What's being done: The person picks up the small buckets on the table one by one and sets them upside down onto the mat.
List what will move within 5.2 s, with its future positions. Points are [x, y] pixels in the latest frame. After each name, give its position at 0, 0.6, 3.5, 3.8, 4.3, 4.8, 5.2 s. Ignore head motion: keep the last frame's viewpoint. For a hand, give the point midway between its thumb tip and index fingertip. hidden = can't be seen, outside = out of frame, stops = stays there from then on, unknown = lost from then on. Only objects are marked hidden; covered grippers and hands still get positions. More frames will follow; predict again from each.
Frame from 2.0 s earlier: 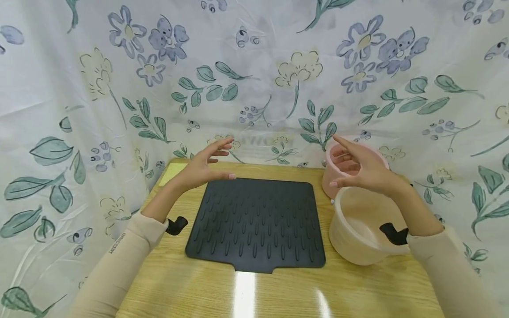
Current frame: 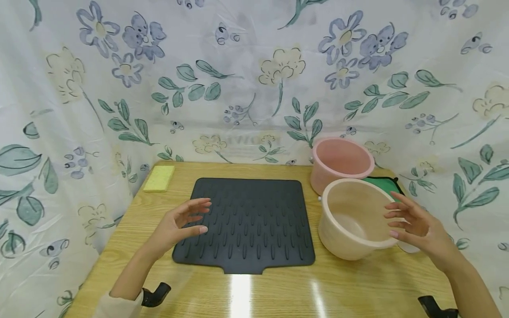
cream plastic bucket: [359, 219] [359, 219] hidden [333, 223] [312, 224] [302, 225] [291, 228]
left hand: [201, 214] [199, 228] [207, 232] [212, 232] [220, 232] [227, 231] [230, 229]
right hand: [388, 212] [406, 214] unknown

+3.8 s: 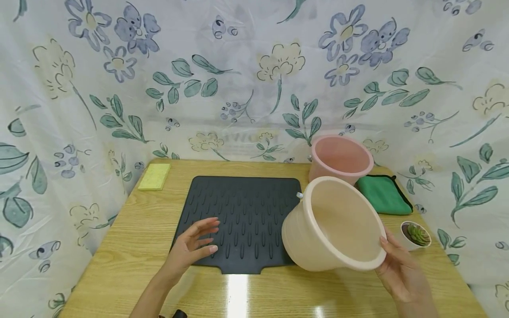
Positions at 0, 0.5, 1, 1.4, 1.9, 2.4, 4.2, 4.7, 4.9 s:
cream plastic bucket: [334, 224] [314, 226] [302, 227] [292, 230] [283, 232] [273, 234] [250, 238] [227, 231] [215, 226]
left hand: [209, 233] [218, 232] [225, 232] [228, 229] [225, 229] [214, 228] unknown
right hand: [374, 229] [355, 230] [345, 230] [334, 232] [326, 234] [319, 236] [294, 235] [305, 235] [310, 235]

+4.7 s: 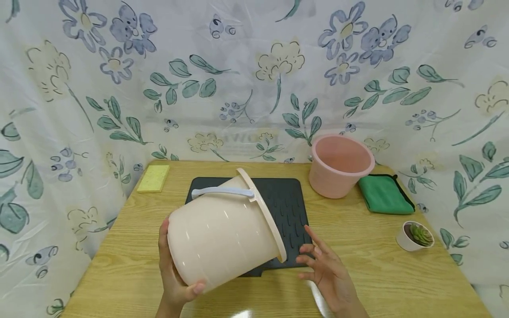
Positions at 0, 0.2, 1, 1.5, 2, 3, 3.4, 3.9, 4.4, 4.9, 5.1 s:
cream plastic bucket: [226, 234] [214, 229] [189, 225] [184, 224] [186, 218] [204, 212] stops
left hand: [180, 247] [176, 248] [171, 247] [168, 243] [172, 229] [205, 192] [213, 187] [217, 188] stops
right hand: [306, 237] [310, 237] [323, 236] [337, 223] [339, 222] [344, 223] [347, 221] [351, 215] [361, 194] [364, 187] [365, 185]

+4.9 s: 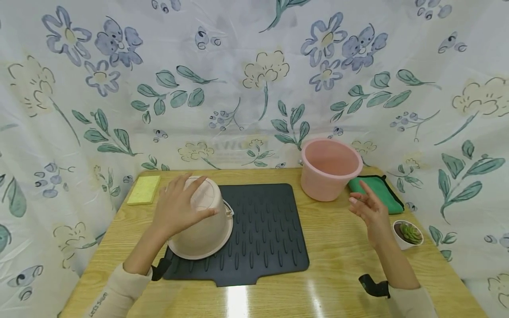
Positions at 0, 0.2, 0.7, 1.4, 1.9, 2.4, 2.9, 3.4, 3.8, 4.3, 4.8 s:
left hand: [207, 194] [208, 197] [214, 226] [209, 251] [201, 263] [195, 269] [193, 271] [194, 273] [194, 274] [192, 276] [194, 272]
right hand: [352, 188] [353, 187] [354, 183] [362, 170] [365, 160] [361, 159] [356, 157] [353, 158] [351, 159] [347, 159] [352, 159]

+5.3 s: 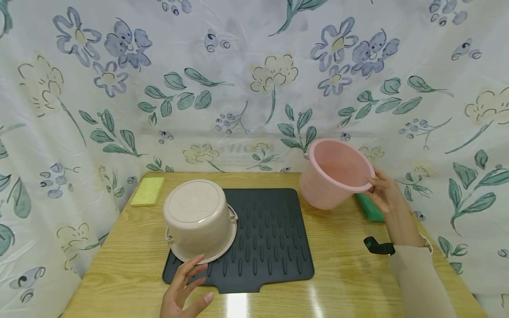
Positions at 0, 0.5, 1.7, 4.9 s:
pink plastic bucket: [336, 174] [333, 177] [318, 206] [263, 263]
left hand: [202, 272] [212, 262] [224, 255] [211, 266]
right hand: [362, 170] [367, 181] [357, 205] [307, 240]

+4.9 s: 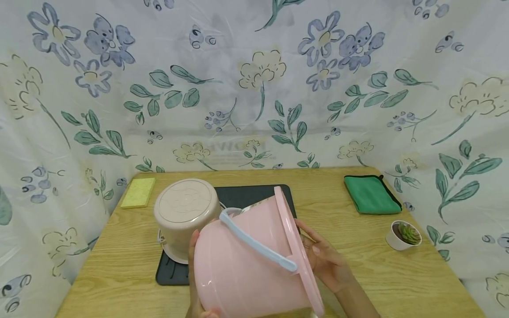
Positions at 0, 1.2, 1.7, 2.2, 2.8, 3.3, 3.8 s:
pink plastic bucket: [254, 260] [260, 230] [257, 223] [260, 223] [264, 219] [266, 217] hidden
left hand: [201, 265] [238, 244] [245, 231] [256, 221] [265, 205] [273, 198] unknown
right hand: [299, 235] [326, 220] [329, 221] [331, 222] stops

